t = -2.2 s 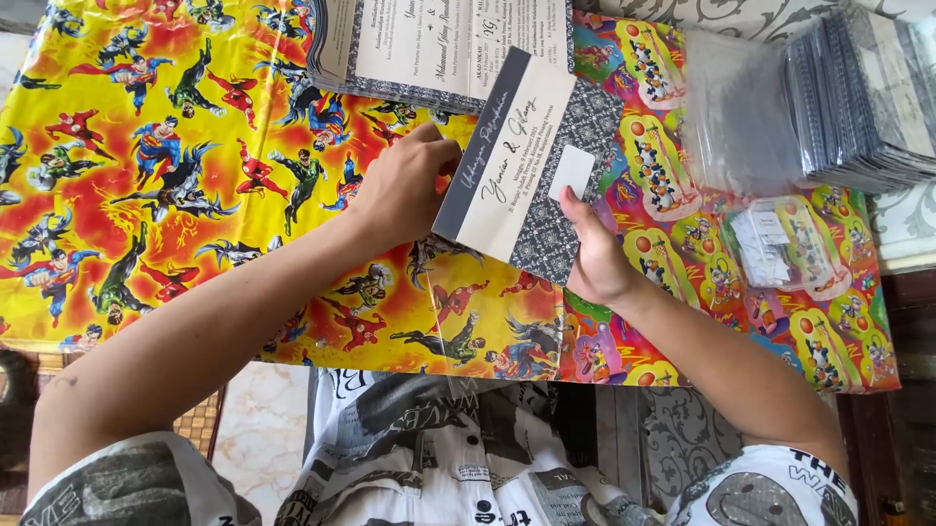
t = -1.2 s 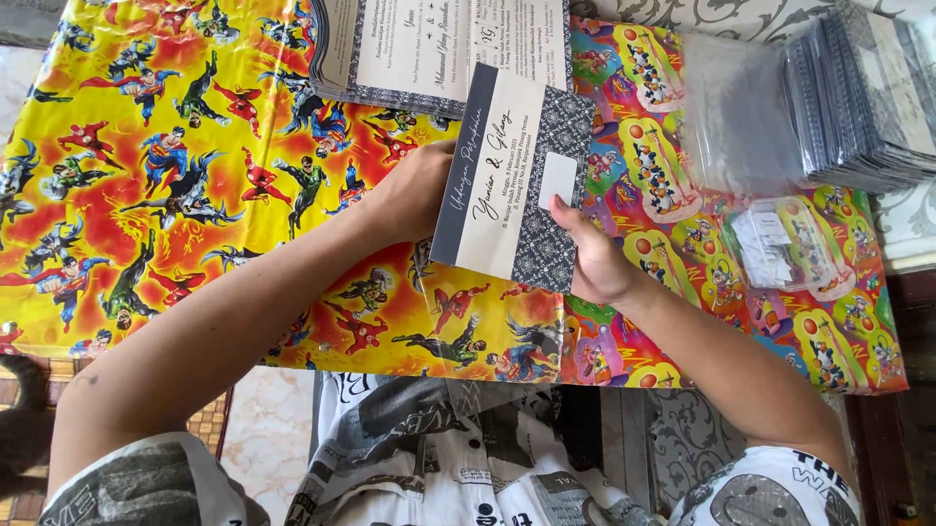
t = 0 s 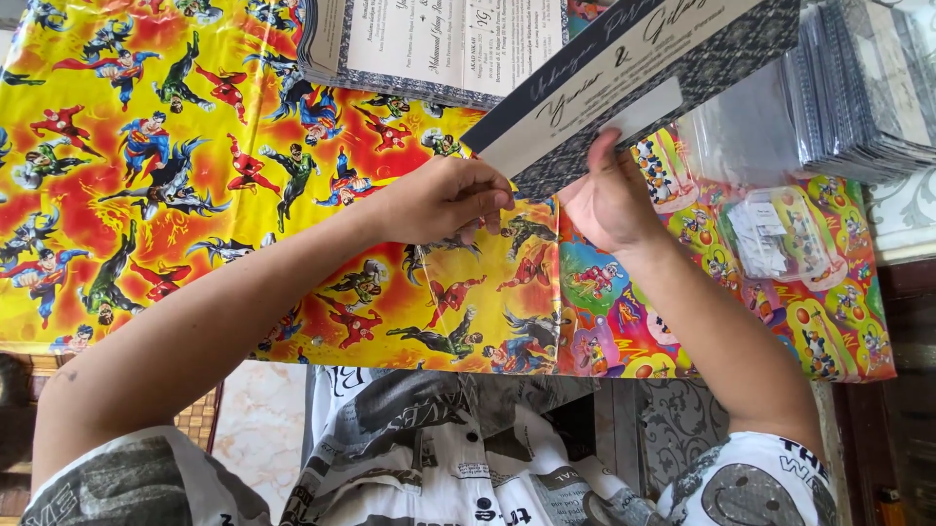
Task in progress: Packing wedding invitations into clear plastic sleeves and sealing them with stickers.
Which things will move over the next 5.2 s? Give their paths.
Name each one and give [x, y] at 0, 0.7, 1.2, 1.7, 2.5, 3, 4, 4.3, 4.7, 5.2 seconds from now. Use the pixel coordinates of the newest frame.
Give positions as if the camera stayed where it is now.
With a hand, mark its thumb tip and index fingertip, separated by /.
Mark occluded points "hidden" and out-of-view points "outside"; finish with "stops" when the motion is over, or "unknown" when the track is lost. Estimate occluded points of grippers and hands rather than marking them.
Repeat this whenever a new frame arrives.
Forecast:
navy and cream wedding invitation: [632, 80] [586, 84] [602, 80] [611, 78] [570, 103] [582, 105] [608, 96] [593, 108] [577, 121] [607, 109]
clear plastic sleeve: [490, 278] [483, 277] [493, 272] [496, 271] [487, 288] [457, 257] [428, 251] [415, 266] [408, 266] [405, 237]
left hand: [509, 207]/[508, 217] [485, 211]/[498, 198] [464, 181]/[476, 155] [457, 175]/[479, 173] [445, 182]/[480, 184] [471, 199]/[490, 101] [484, 202]/[509, 176] [484, 216]/[501, 204] [477, 204]/[494, 193] [398, 75]/[474, 129]
right hand: [619, 139]/[583, 122] [549, 159]/[540, 151] [566, 165]/[561, 171] [567, 154]/[571, 181] [556, 177]/[560, 182] [547, 184]/[541, 149] [556, 168]/[565, 155] [536, 185]/[550, 179] [554, 188]/[559, 158] [604, 158]/[610, 145]

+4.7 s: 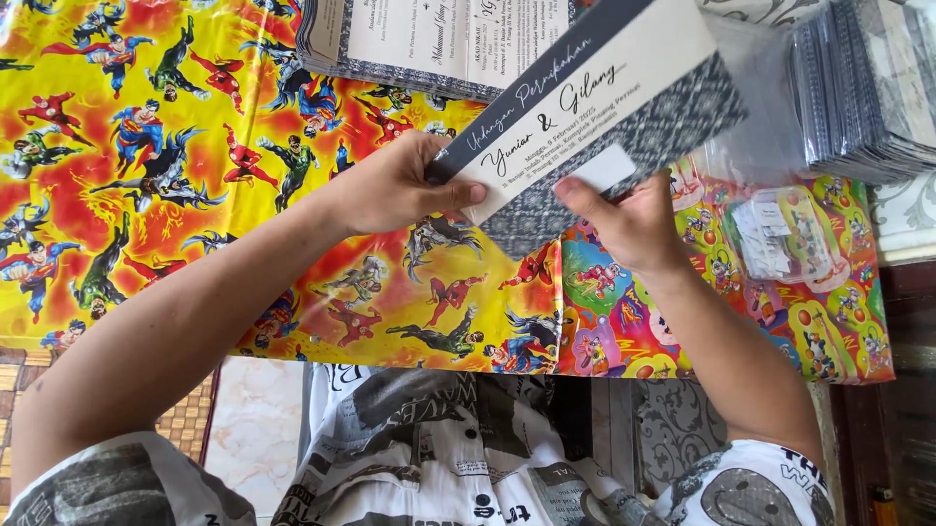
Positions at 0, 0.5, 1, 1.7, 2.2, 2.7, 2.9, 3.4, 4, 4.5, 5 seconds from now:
navy and cream wedding invitation: [585, 117] [615, 104] [709, 66] [715, 68] [716, 70] [627, 118] [592, 123] [602, 123] [602, 123] [608, 151] [605, 127]
clear plastic sleeve: [409, 263] [407, 234] [455, 117] [464, 71] [455, 82] [403, 178] [386, 230] [385, 238] [421, 156] [446, 148] [435, 139]
left hand: [481, 201]/[498, 190] [402, 66]/[479, 124] [489, 251]/[528, 176] [378, 84]/[439, 38] [347, 38]/outside [480, 153]/[436, 53] [469, 170]/[417, 168] [467, 183]/[456, 174] [505, 257]/[496, 189] [509, 193]/[508, 186] [485, 154]/[498, 142]
right hand: [560, 185]/[566, 155] [612, 155]/[618, 141] [684, 128]/[671, 116] [671, 125]/[671, 113] [668, 122]/[674, 113] [590, 181]/[617, 236] [568, 196]/[586, 237] [573, 186]/[604, 235] [574, 188]/[581, 172] [589, 157]/[588, 220] [591, 177]/[561, 187]

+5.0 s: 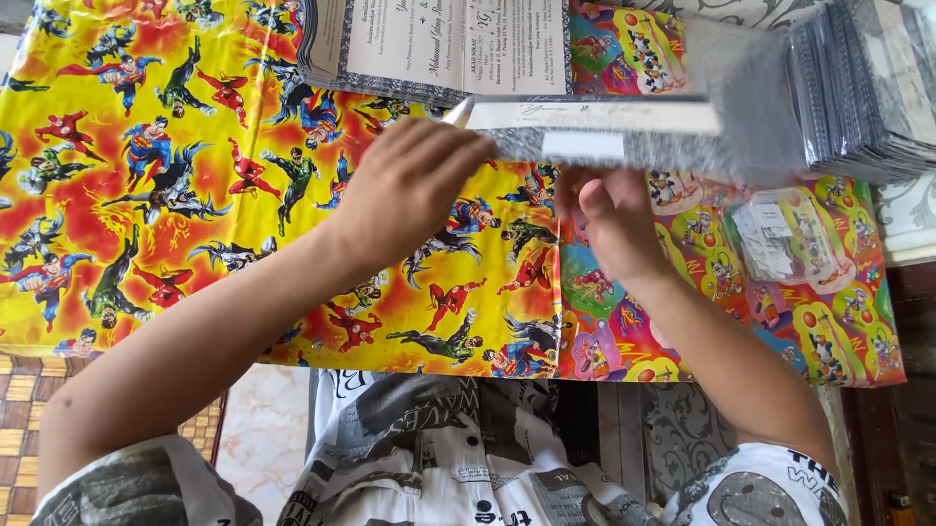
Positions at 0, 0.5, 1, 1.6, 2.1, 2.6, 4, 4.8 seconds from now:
navy and cream wedding invitation: [597, 131] [583, 129] [573, 147] [587, 161] [560, 183] [531, 192] [535, 194] [538, 224]
clear plastic sleeve: [431, 146] [409, 249] [423, 256] [431, 256] [412, 265] [385, 267] [404, 270] [406, 286]
left hand: [480, 160]/[492, 148] [482, 173]/[495, 161] [501, 203]/[513, 186] [496, 206]/[506, 188] [495, 197]/[506, 196] [472, 178]/[474, 195] [459, 218]/[482, 141] [477, 224]/[474, 220]
right hand: [584, 181]/[557, 191] [543, 195]/[536, 163] [530, 190]/[530, 182] [553, 187]/[552, 186] [534, 197]/[558, 144] [587, 144]/[597, 114] [595, 141]/[609, 105] [494, 202]/[485, 160]

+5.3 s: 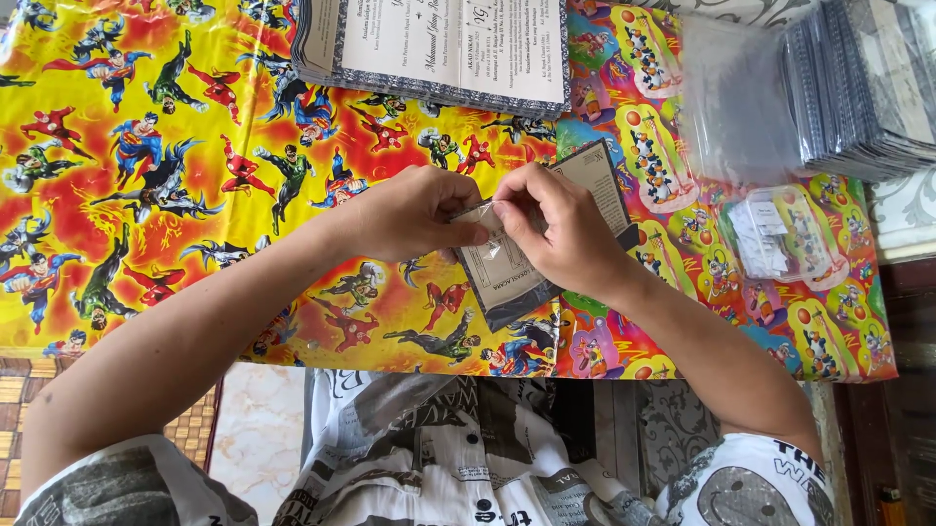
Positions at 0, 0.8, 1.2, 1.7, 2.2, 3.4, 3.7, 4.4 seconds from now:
navy and cream wedding invitation: [544, 234] [541, 236] [512, 245] [449, 284] [431, 284] [423, 290] [431, 284] [456, 243]
clear plastic sleeve: [409, 292] [412, 297] [407, 298] [416, 298] [416, 291] [423, 290] [431, 284] [456, 243]
left hand: [482, 235]/[476, 233] [485, 237]/[481, 234] [487, 230]/[480, 230] [483, 223]/[476, 223] [466, 201]/[459, 204] [476, 192]/[474, 188] [468, 182]/[473, 175] [464, 213]/[457, 178]
right hand: [500, 201]/[495, 200] [583, 158]/[608, 123] [564, 179]/[562, 146] [522, 213]/[512, 147] [524, 218]/[511, 198] [512, 235]/[496, 207] [517, 225]/[507, 200] [544, 182]/[542, 168]

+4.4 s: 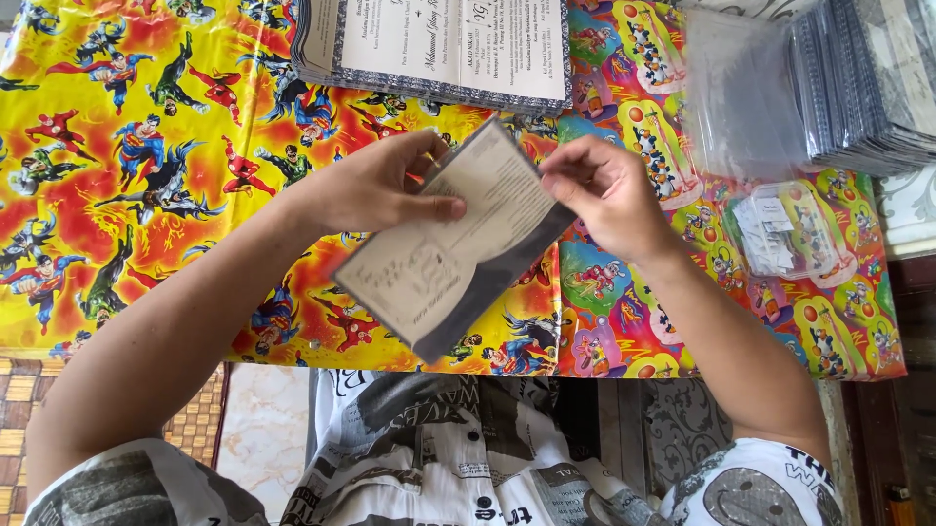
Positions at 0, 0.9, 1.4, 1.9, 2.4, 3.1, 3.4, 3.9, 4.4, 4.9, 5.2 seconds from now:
navy and cream wedding invitation: [456, 241] [506, 197] [458, 204] [448, 206] [389, 195] [387, 195] [387, 195] [387, 195] [387, 195] [406, 209] [405, 206]
clear plastic sleeve: [456, 241] [506, 200] [462, 205] [452, 206] [394, 196] [391, 197] [391, 197] [391, 197] [391, 197] [410, 210] [409, 207]
small white paper label: hidden hidden hidden hidden hidden hidden hidden [793, 190] [810, 128] [511, 227] [509, 208]
left hand: [463, 211]/[457, 176] [438, 251]/[479, 228] [437, 227]/[440, 175] [421, 228]/[441, 186] [440, 206]/[400, 167] [470, 241]/[492, 202] [473, 238]/[490, 204] [474, 218]/[477, 205] [472, 208]/[476, 207] [484, 226]/[490, 226] [482, 223]/[491, 223]
right hand: [544, 180]/[542, 165] [607, 156]/[614, 175] [597, 171]/[574, 186] [551, 217]/[557, 216] [787, 179]/[790, 173] [749, 231]/[770, 204] [748, 231]/[778, 215] [769, 209]/[799, 188] [786, 126]/[782, 121] [528, 203]/[491, 185] [520, 228]/[493, 153]

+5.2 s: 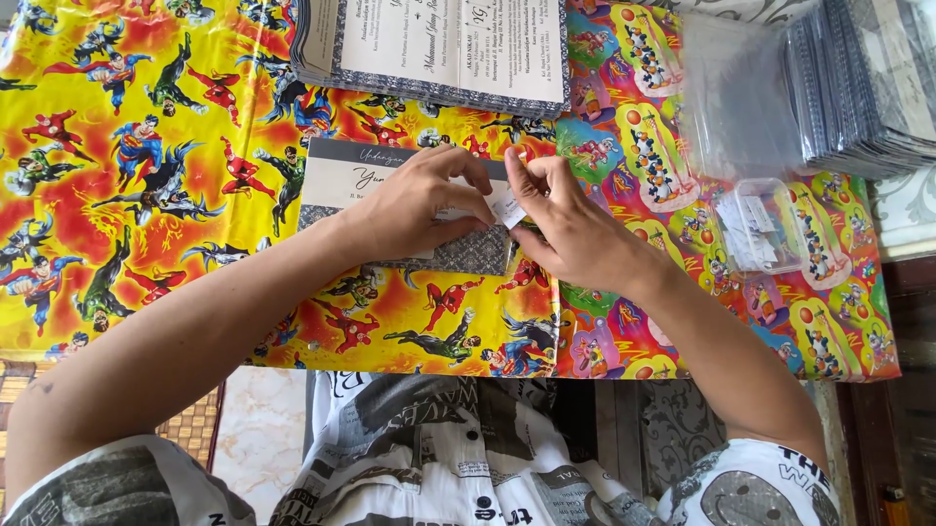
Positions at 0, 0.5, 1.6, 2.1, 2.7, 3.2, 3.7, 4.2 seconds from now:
navy and cream wedding invitation: [405, 206] [404, 201] [406, 203] [405, 202] [401, 201] [401, 200] [402, 205] [422, 196]
clear plastic sleeve: [409, 207] [409, 203] [410, 204] [410, 203] [406, 202] [405, 201] [406, 207] [426, 196]
small white paper label: [509, 209] [528, 190] [506, 218] [498, 231] [473, 233] [460, 235] [460, 236] [485, 229]
left hand: [483, 224]/[491, 223] [483, 222]/[491, 220] [484, 217]/[489, 212] [482, 215]/[489, 210] [482, 213]/[490, 207] [486, 203]/[496, 196] [431, 212]/[411, 139] [459, 191]/[425, 98]
right hand: [519, 228]/[493, 154] [545, 191]/[526, 164] [523, 210]/[511, 196] [523, 218]/[505, 215] [528, 229]/[493, 232] [532, 229]/[495, 227] [525, 211]/[514, 187] [544, 186]/[543, 178]

